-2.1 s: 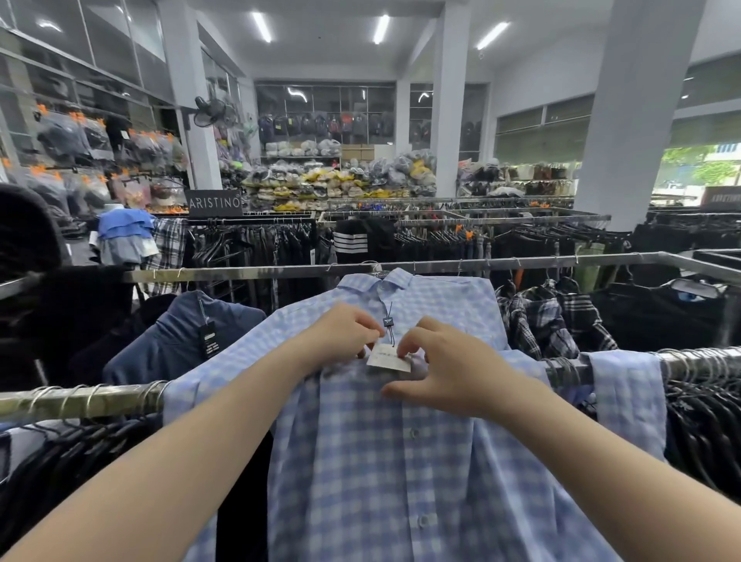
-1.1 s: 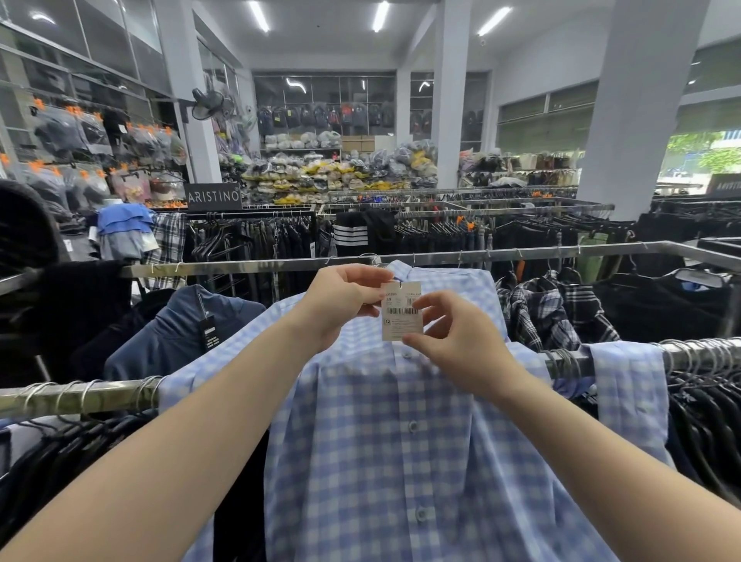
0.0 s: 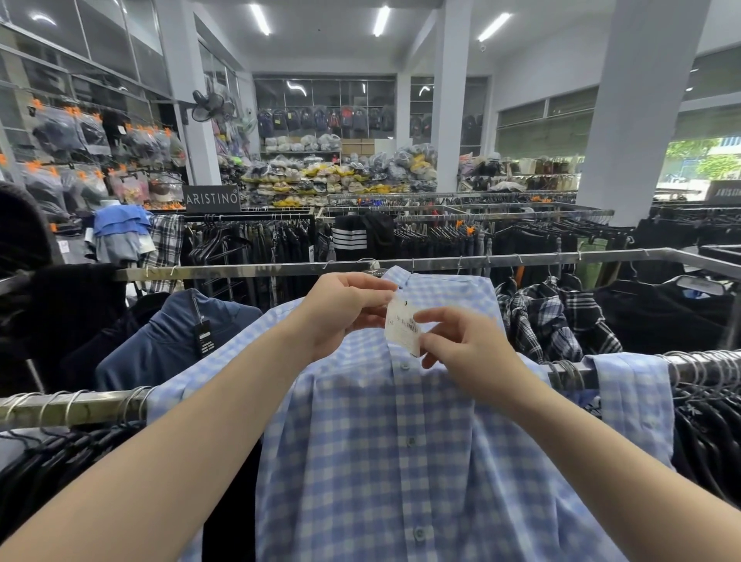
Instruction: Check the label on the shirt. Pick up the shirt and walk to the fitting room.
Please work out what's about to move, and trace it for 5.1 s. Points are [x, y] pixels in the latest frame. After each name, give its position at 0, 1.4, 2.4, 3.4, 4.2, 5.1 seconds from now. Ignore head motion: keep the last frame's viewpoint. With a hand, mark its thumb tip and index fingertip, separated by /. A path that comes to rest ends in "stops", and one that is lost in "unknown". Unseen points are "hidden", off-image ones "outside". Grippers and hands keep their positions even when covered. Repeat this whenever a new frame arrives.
blue checked shirt on hanger: [391, 433] [394, 414] [392, 420] [385, 311] [376, 259] hidden
white paper shirt tag: [403, 326] [412, 367] [400, 388] [394, 315] [388, 223] hidden
left hand: [389, 299]/[395, 294] [344, 290]/[356, 292] [338, 279]/[327, 291] [282, 40]/[272, 37] outside unknown
right hand: [421, 335]/[413, 321] [426, 285]/[433, 283] [439, 288]/[449, 300] [474, 90]/[473, 75] outside outside

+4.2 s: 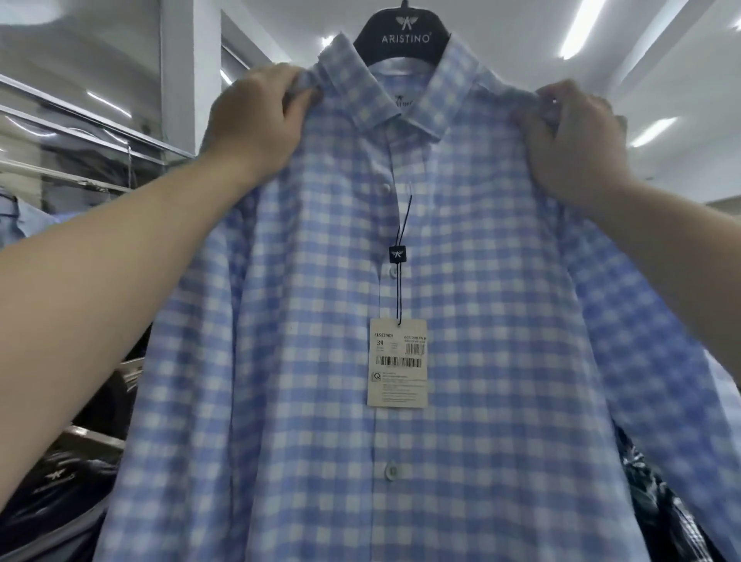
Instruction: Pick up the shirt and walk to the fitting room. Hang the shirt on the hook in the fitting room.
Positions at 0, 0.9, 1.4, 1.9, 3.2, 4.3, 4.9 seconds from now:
blue checked shirt on hanger: [394, 394] outside hidden hidden hidden hidden hidden
white paper shirt tag: [398, 363] outside hidden hidden hidden hidden hidden
right hand: [531, 110]/[538, 97] outside unknown

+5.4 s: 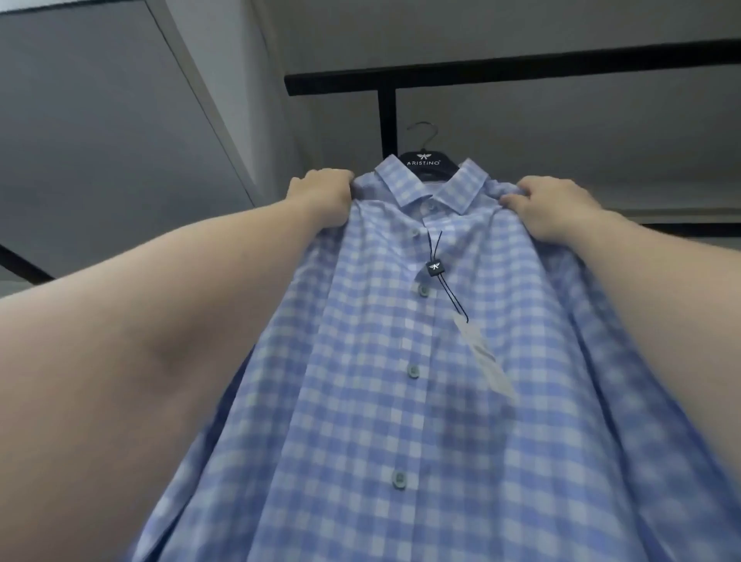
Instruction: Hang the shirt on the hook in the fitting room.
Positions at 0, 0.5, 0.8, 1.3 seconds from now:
blue checked shirt on hanger: [417, 388] [395, 383] [393, 404] [390, 415]
white paper shirt tag: [485, 358] [378, 340] [437, 379] [401, 387]
left hand: [342, 194]/[350, 196] [310, 198]/[315, 194] [305, 212]/[310, 210] [293, 213]/[303, 212]
right hand: [503, 195]/[516, 207] [470, 186]/[480, 194] [467, 203]/[477, 210] [479, 205]/[486, 203]

